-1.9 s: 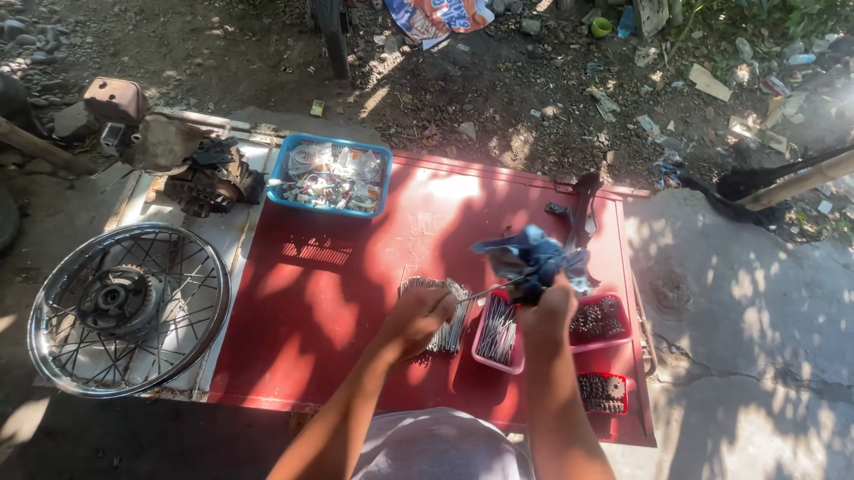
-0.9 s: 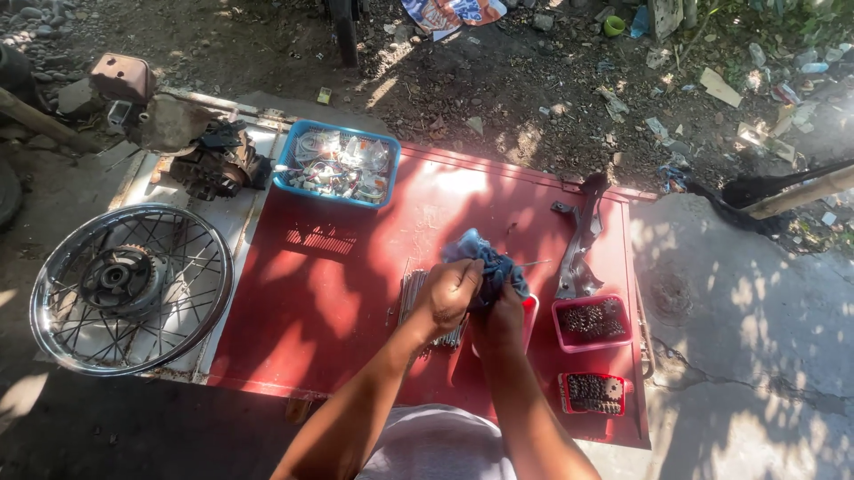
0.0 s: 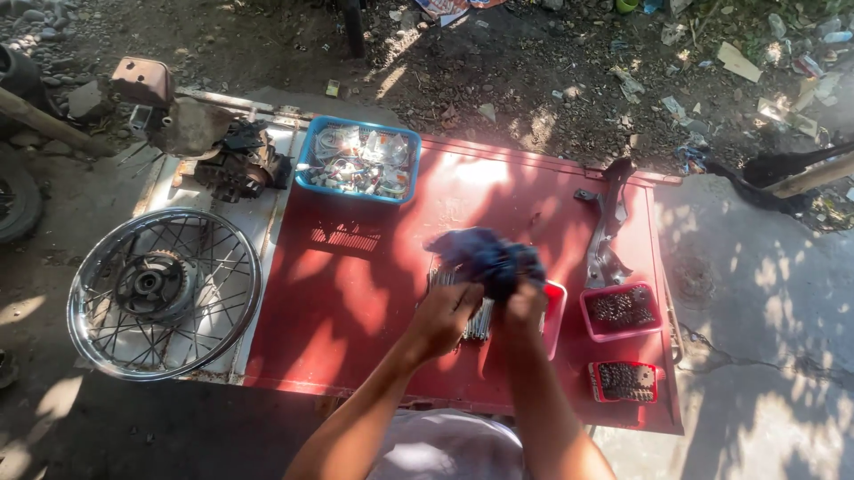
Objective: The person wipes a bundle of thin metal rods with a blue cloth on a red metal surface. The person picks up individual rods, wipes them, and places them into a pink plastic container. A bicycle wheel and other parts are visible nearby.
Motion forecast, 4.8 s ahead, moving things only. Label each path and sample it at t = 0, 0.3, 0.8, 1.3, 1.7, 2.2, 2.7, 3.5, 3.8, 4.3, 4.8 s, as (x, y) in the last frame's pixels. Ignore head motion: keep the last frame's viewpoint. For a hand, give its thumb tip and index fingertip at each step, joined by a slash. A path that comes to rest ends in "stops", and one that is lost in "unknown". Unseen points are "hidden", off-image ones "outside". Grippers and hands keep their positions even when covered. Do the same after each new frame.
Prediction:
blue cloth: (490, 261) (498, 278) (485, 281) (531, 263) (539, 280) (553, 244) (534, 277) (502, 260) (553, 264) (574, 264) (525, 267)
thin metal rod: (470, 288) (482, 280) (504, 267) (521, 292) (516, 273) hidden hidden (533, 249) (544, 294) (533, 298) (510, 298)
left hand: (476, 290)/(474, 311) (488, 306)/(484, 323) (481, 300)/(474, 315) (507, 298)/(499, 314) (489, 257)/(486, 289) (532, 265)/(520, 288) (537, 268)/(529, 289) (527, 278)/(521, 288) (536, 299)/(518, 315) (516, 317)/(503, 323) (492, 305)/(485, 313)
right hand: (514, 266)/(509, 258) (513, 285)/(504, 270) (500, 288)/(490, 281) (559, 260)/(542, 249) (563, 275)/(542, 262) (560, 273)/(544, 267) (547, 275)/(537, 284) (534, 260)/(517, 256) (588, 252)/(566, 244) (606, 258)/(587, 249) (578, 254)/(550, 265)

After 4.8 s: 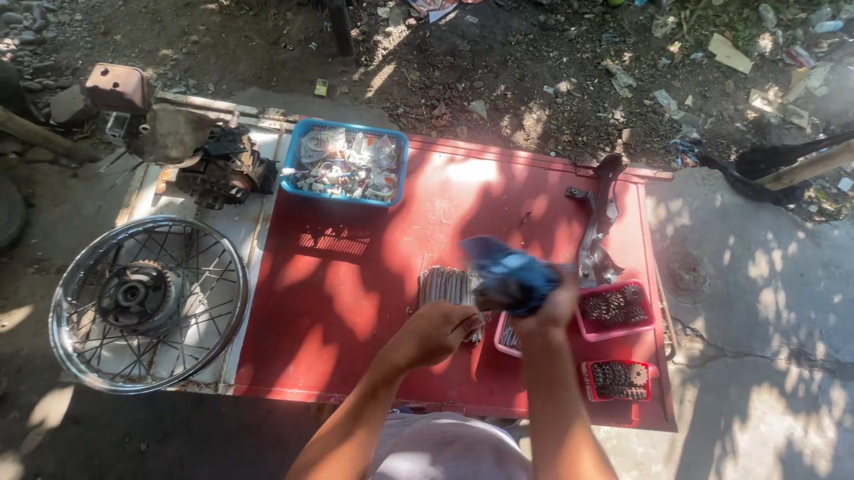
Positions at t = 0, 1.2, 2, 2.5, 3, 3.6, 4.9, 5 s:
blue cloth: (511, 276) (479, 332) (512, 352) (510, 343) (470, 352) (435, 348) (437, 351) (437, 355)
left hand: (477, 318)/(471, 325) (442, 274)/(453, 299) (496, 340)/(504, 344) (479, 342)/(479, 345) (454, 340)/(457, 342) (422, 328)/(426, 323) (425, 330)/(427, 331) (424, 333)/(427, 335)
right hand: (565, 261)/(536, 274) (476, 326)/(478, 325) (509, 339)/(511, 342) (506, 332)/(504, 337) (471, 340)/(466, 341) (432, 331)/(429, 326) (433, 335)/(429, 339) (438, 340)/(433, 344)

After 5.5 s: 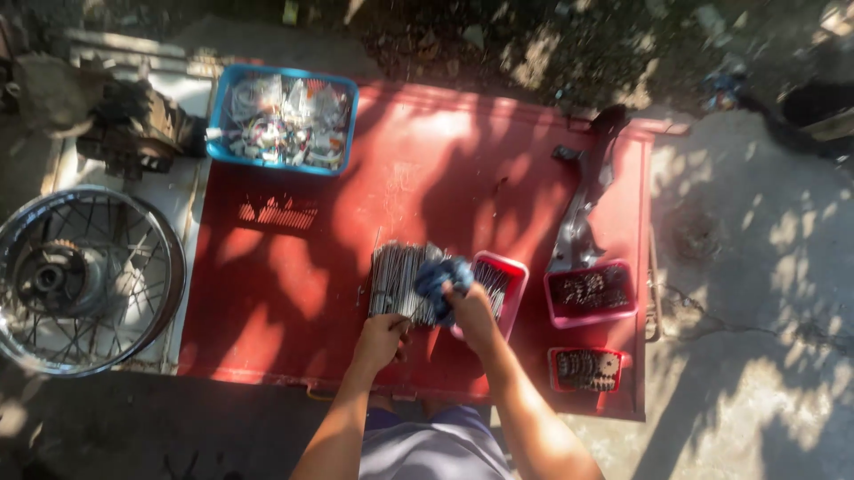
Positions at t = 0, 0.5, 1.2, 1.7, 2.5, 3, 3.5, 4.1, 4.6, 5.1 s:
blue cloth: (442, 284) (471, 304) (425, 331) (424, 342) (447, 322) (397, 356) (358, 383) (431, 340) (467, 307) (472, 294)
thin metal rod: (427, 313) (433, 309) (387, 284) (412, 288) (402, 315) (338, 299) (364, 283) (379, 288) hidden hidden
left hand: (408, 324)/(415, 327) (400, 324)/(405, 321) (397, 300)/(387, 287) (406, 300)/(390, 300) (409, 343)/(408, 313) (363, 314)/(385, 316) (372, 310)/(391, 318) (382, 282)/(400, 290) (428, 310)/(446, 309) (470, 341)/(469, 328)
right hand: (446, 285)/(441, 281) (489, 292)/(485, 281) (435, 318)/(433, 329) (425, 324)/(419, 316) (472, 308)/(445, 298) (430, 333)/(418, 320) (392, 345)/(379, 336) (468, 315)/(438, 304) (488, 285)/(462, 281) (461, 300)/(451, 286)

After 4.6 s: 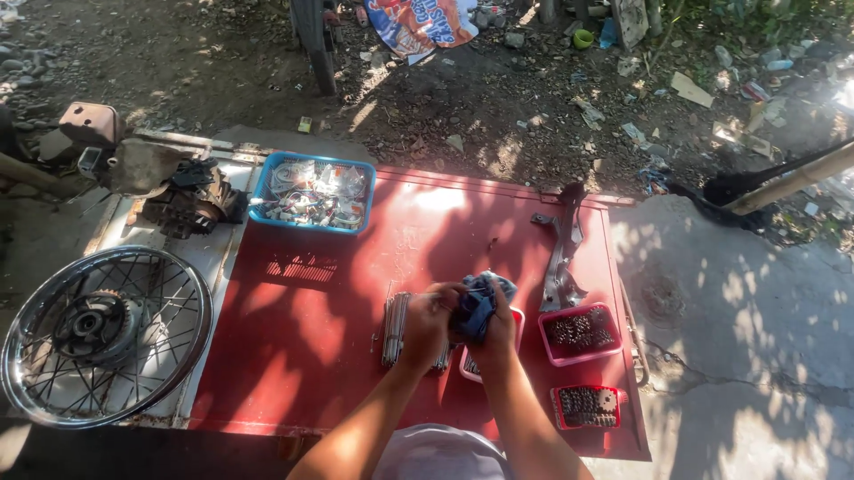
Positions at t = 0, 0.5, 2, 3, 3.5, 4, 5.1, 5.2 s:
blue cloth: (480, 304) (482, 297) (448, 309) (437, 336) (460, 314) (451, 310) (443, 297) (437, 295)
thin metal rod: hidden hidden hidden hidden hidden (404, 268) (453, 262) (454, 271)
left hand: (455, 290)/(468, 293) (491, 310)/(488, 302) (443, 323)/(444, 313) (434, 289)/(446, 287) (445, 309)/(451, 296) (415, 277)/(425, 282) (435, 302)/(432, 316) (430, 298)/(427, 315)
right hand: (496, 283)/(474, 283) (475, 301)/(465, 294) (452, 301)/(434, 299) (449, 304)/(438, 297) (468, 292)/(453, 289) (463, 291)/(456, 285) (451, 298)/(443, 292) (446, 300)/(438, 290)

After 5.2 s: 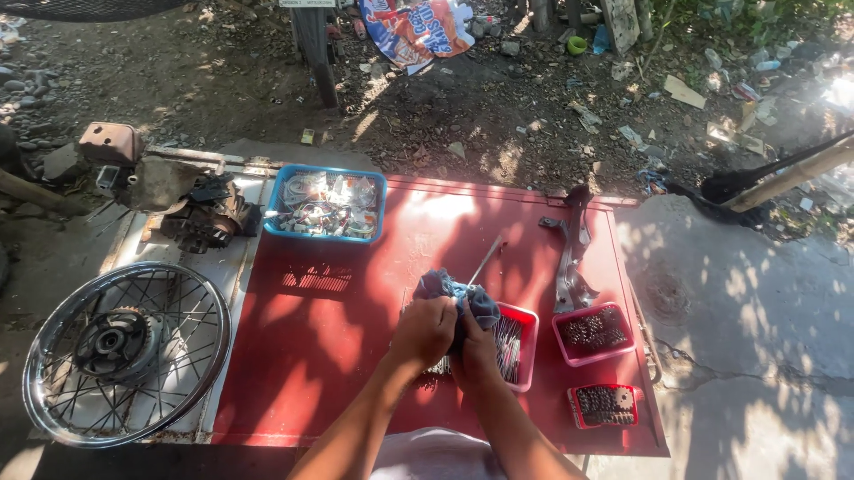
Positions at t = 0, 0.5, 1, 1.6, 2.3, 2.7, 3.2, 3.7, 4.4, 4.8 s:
blue cloth: (458, 297) (437, 273) (458, 272) (535, 283) (523, 287) (489, 295) (478, 294) (461, 286) (480, 293) (477, 299)
thin metal rod: (475, 273) (472, 264) (469, 255) (500, 312) (496, 315) (487, 294) (477, 270) (477, 276) (443, 322) (436, 326)
left hand: (455, 301)/(451, 317) (425, 272)/(437, 297) (449, 278)/(447, 298) (485, 328)/(480, 346) (470, 346)/(467, 349) (439, 303)/(437, 322) (437, 303)/(447, 311) (442, 315)/(448, 323) (423, 329)/(420, 343) (424, 326)/(418, 340)
right hand: (467, 302)/(459, 293) (442, 267)/(435, 262) (465, 269)/(453, 271) (559, 275)/(537, 268) (548, 271)/(521, 262) (511, 283)/(487, 279) (512, 287)/(492, 275) (485, 280)/(474, 282) (490, 293)/(491, 285) (491, 291)/(483, 286)

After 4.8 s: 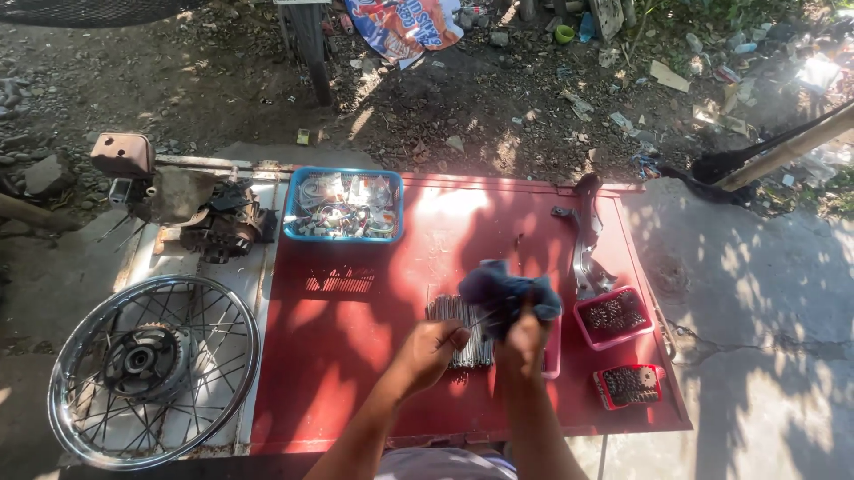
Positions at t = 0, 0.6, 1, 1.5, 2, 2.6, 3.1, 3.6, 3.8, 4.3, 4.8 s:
blue cloth: (507, 296) (499, 301) (530, 287) (532, 278) (565, 287) (524, 300) (522, 322) (532, 353) (524, 356) (501, 360) (482, 377)
thin metal rod: (472, 325) (479, 322) (421, 284) (501, 303) (519, 303) hidden hidden hidden hidden hidden hidden
left hand: (466, 327)/(459, 341) (449, 317)/(451, 336) (410, 301)/(414, 324) (499, 308)/(494, 333) (499, 310)/(491, 337) (501, 300)/(506, 315) (484, 297)/(494, 311) (519, 352)/(521, 365) (516, 360)/(521, 372) (474, 366)/(476, 365) (454, 367)/(458, 370)
right hand: (521, 288)/(512, 283) (522, 286)/(506, 285) (547, 281)/(531, 277) (550, 275)/(534, 265) (575, 280)/(563, 271) (520, 313)/(510, 302) (510, 302)/(506, 300) (530, 339)/(535, 347) (522, 338)/(529, 344) (495, 351)/(495, 352) (463, 375)/(465, 372)

